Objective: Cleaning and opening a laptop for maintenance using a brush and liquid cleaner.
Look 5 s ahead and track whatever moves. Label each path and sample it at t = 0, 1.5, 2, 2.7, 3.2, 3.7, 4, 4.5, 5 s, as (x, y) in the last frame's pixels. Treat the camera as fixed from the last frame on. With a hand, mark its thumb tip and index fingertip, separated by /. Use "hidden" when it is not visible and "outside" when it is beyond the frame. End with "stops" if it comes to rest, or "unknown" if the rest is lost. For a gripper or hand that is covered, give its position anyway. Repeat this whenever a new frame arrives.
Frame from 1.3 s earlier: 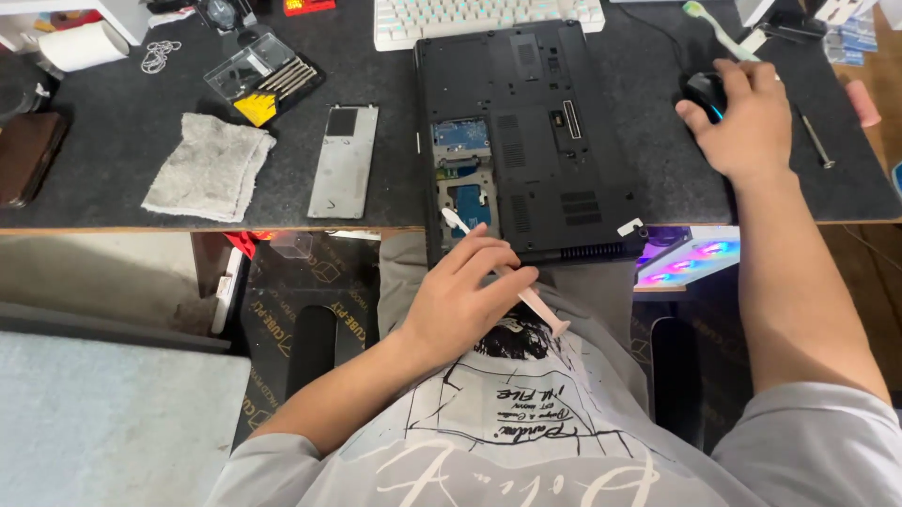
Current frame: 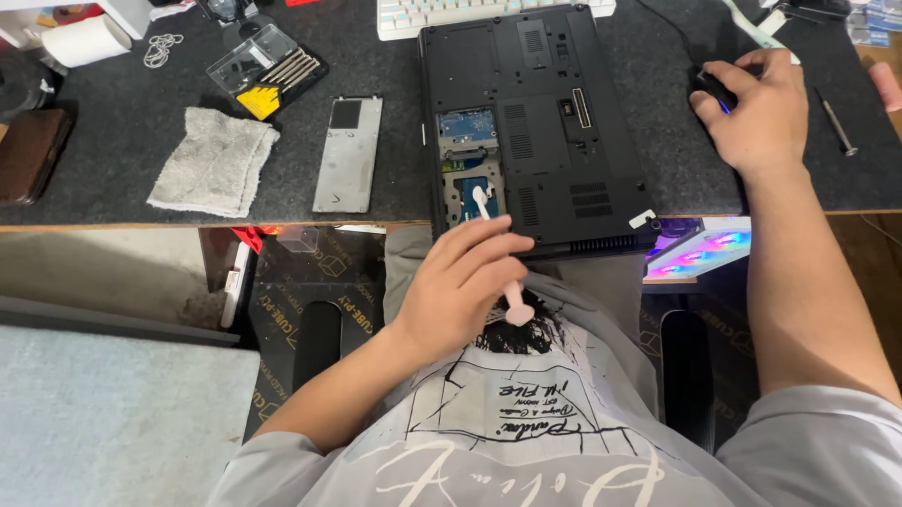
pink and white toothbrush: (500, 255) (531, 268) (522, 261) (511, 242) (523, 212) (534, 208) (533, 196) (536, 202) (534, 206)
black mouse with RGB lighting: (713, 93) (721, 78) (723, 71) (741, 77) stops
left hand: (514, 284)/(522, 272) (546, 294)/(558, 279) (537, 294)/(554, 279) (539, 270)/(528, 232) (520, 252)/(507, 226) (464, 265)/(440, 228) (479, 277)/(444, 228) outside (409, 17)/outside
right hand: (701, 96)/(710, 70) (705, 87)/(729, 52) (698, 84)/(718, 50) (532, 283)/(527, 199) (545, 220)/(533, 207) (550, 213)/(538, 205) (543, 205)/(535, 198) (553, 206)/(539, 192) (551, 210)/(538, 195)

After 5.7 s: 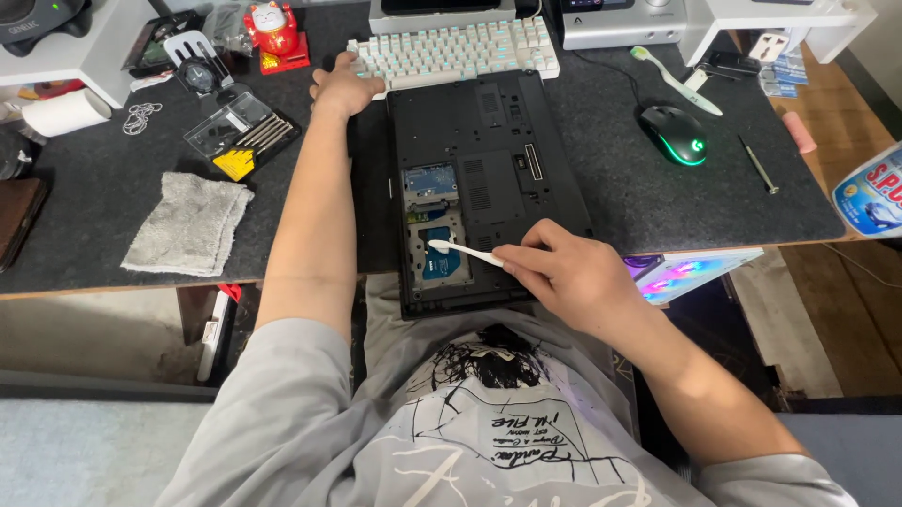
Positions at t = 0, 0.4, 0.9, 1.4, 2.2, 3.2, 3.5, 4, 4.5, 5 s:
pink and white toothbrush: (499, 261) (498, 261) (495, 279) (489, 267) (428, 305) (443, 316) (449, 317) (442, 308) (479, 301) (477, 278)
left hand: (377, 89)/(351, 55) (377, 88)/(352, 54) (394, 90)/(355, 34) (511, 323)/(490, 239) (462, 331)/(446, 310) (454, 330)/(461, 307) (461, 328)/(461, 307) (475, 319)/(462, 284) (498, 306)/(483, 287) (467, 311)/(408, 238)
right hand: (516, 266)/(501, 253) (514, 265)/(501, 252) (516, 278)/(496, 266) (501, 279)/(493, 263) (664, 139)/(678, 101) (664, 142)/(674, 106) (664, 143)/(674, 107) (662, 143)/(674, 108) (502, 394)/(497, 283) (448, 309)/(456, 276)

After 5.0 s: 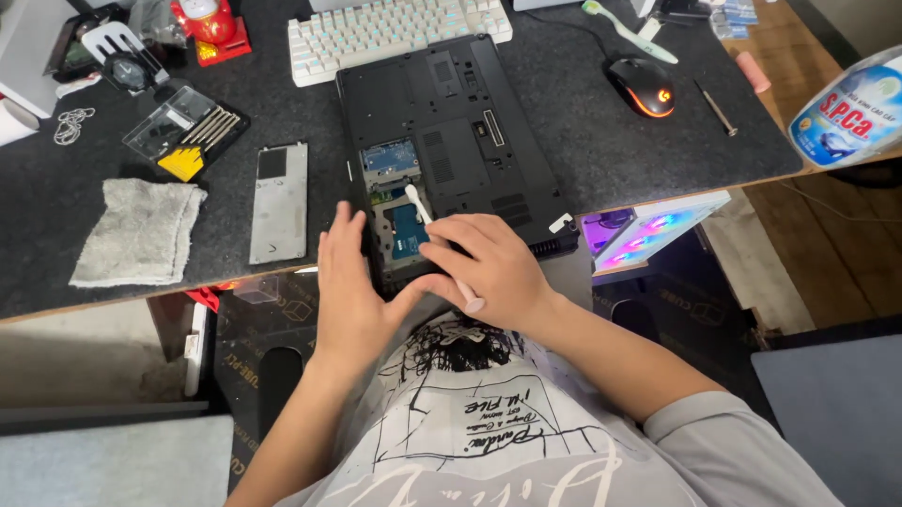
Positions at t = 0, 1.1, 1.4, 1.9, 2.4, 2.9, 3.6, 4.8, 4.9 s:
pink and white toothbrush: (441, 246) (543, 257) (559, 260) (552, 264) (511, 268) (511, 264) (549, 297) (467, 299) (474, 301)
black laptop: (451, 155) (480, 165) stops
black mouse with RGB lighting: (641, 86) (641, 86) (641, 86) (641, 86) (641, 86) (641, 86) (641, 86) (610, 86) (605, 88)
left hand: (437, 282)/(367, 214) (486, 330)/(445, 250) (497, 324)/(456, 253) (469, 297)/(436, 225) (459, 280)/(419, 191) (461, 279)/(419, 193) (460, 281)/(418, 195) (510, 393)/(522, 318) (525, 380)/(520, 323)
right hand: (415, 281)/(420, 247) (527, 264)/(522, 261) (548, 265)/(541, 264) (546, 268)/(536, 260) (510, 281)/(500, 270) (502, 281)/(491, 269) (551, 299)/(534, 293) (600, 99)/(617, 54) (598, 101)/(609, 62)

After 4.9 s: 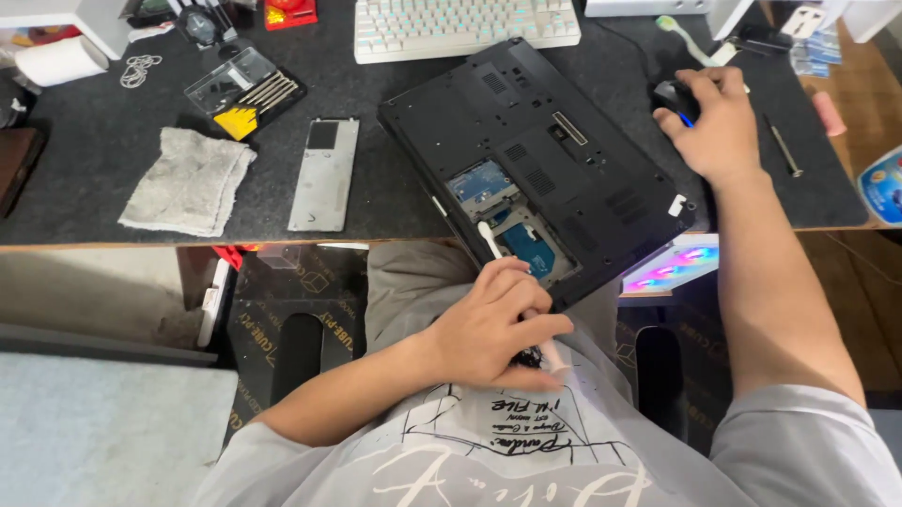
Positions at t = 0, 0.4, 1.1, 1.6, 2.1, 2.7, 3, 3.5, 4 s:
pink and white toothbrush: (519, 297) (520, 296) (524, 302) (544, 321) (529, 309) (548, 282) (546, 268) (591, 249) (556, 270)
black mouse with RGB lighting: (678, 103) (675, 105) (678, 106) (679, 104) (685, 104) (702, 107) stops
left hand: (561, 384)/(563, 326) (557, 372)/(548, 345) (569, 380)/(549, 353) (589, 397)/(572, 373) (580, 387)/(565, 367) (608, 382)/(583, 364) (608, 360)/(617, 348) (494, 273)/(487, 219) (506, 283)/(484, 195)
right hand: (662, 115)/(681, 76) (661, 116)/(668, 87) (662, 121)/(669, 87) (662, 118)/(670, 83) (668, 115)/(681, 82) (570, 287)/(552, 255) (564, 294)/(544, 253) (605, 258)/(583, 239) (572, 277)/(554, 257)

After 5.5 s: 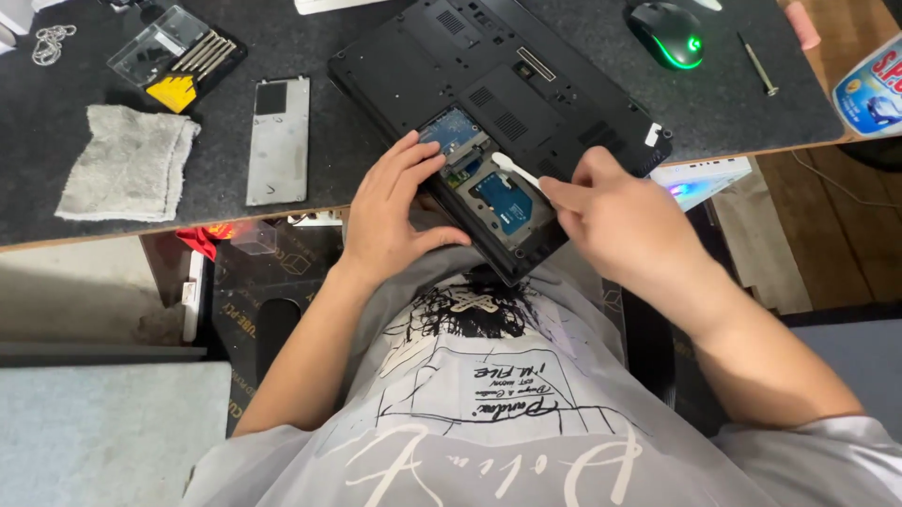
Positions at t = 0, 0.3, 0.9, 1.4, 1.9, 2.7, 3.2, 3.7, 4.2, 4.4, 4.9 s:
pink and white toothbrush: (555, 194) (552, 194) (556, 198) (547, 195) (567, 190) (610, 189) (623, 202) (602, 190) (539, 193) (502, 201) (479, 240)
black laptop: (498, 117) (498, 117) (498, 117) (498, 117) (482, 115) (482, 118) (457, 111) (458, 111) (452, 127) stops
silver laptop cover plate: (279, 141) (279, 141) (279, 141) (279, 141) (279, 141) (279, 141) (261, 133) (262, 132) (244, 147) stops
left hand: (475, 244)/(441, 159) (476, 244)/(442, 158) (476, 245)/(442, 160) (477, 245)/(442, 160) (518, 242)/(462, 175) (495, 228)/(444, 182) (484, 219)/(431, 181) (465, 218)/(419, 180) (556, 307)/(528, 204) (530, 265)/(518, 187) (510, 305)/(503, 234)
right hand: (577, 214)/(554, 194) (578, 208)/(552, 193) (559, 220)/(540, 206) (552, 215)/(542, 207) (576, 207)/(561, 194) (632, 198)/(608, 187) (640, 205)/(611, 191) (624, 209)/(593, 197) (560, 228)/(554, 176) (507, 259)/(517, 169) (639, 45)/outside

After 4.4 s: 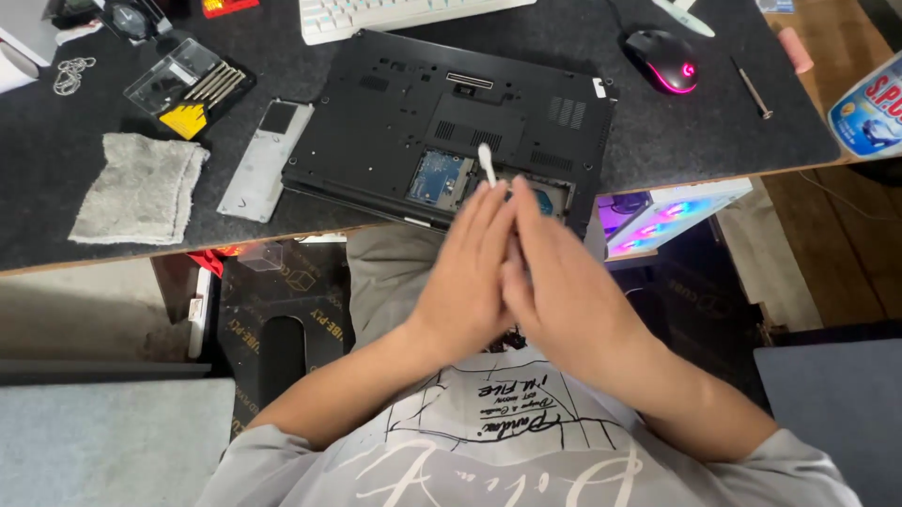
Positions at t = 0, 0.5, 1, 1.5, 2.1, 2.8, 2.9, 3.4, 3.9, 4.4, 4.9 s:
pink and white toothbrush: (503, 218) (481, 256) (478, 260) (498, 274) (493, 262) (500, 269) (513, 285) (504, 277) (310, 138) (249, 124) (218, 122)
black mouse with RGB lighting: (661, 61) (653, 65) (654, 70) (649, 72) (645, 76) (646, 77) (646, 76) (647, 75) (652, 70) (641, 72) (642, 73)
left hand: (530, 280)/(518, 206) (511, 319)/(504, 250) (500, 327)/(499, 258) (521, 331)/(513, 274) (525, 336)/(513, 282) (534, 345)/(518, 287) (538, 361)/(524, 299) (530, 348)/(517, 289) (358, 208)/(342, 214) (294, 139)/(288, 136) (299, 118)/(297, 116)
right hand: (508, 274)/(517, 189) (635, 74)/(665, 26) (644, 74)/(655, 44) (637, 78)/(640, 53) (636, 82)/(638, 56) (635, 82)/(638, 56) (635, 81)/(639, 56) (637, 81)/(641, 56) (640, 80)/(657, 43) (626, 82)/(636, 50) (626, 82)/(633, 54)

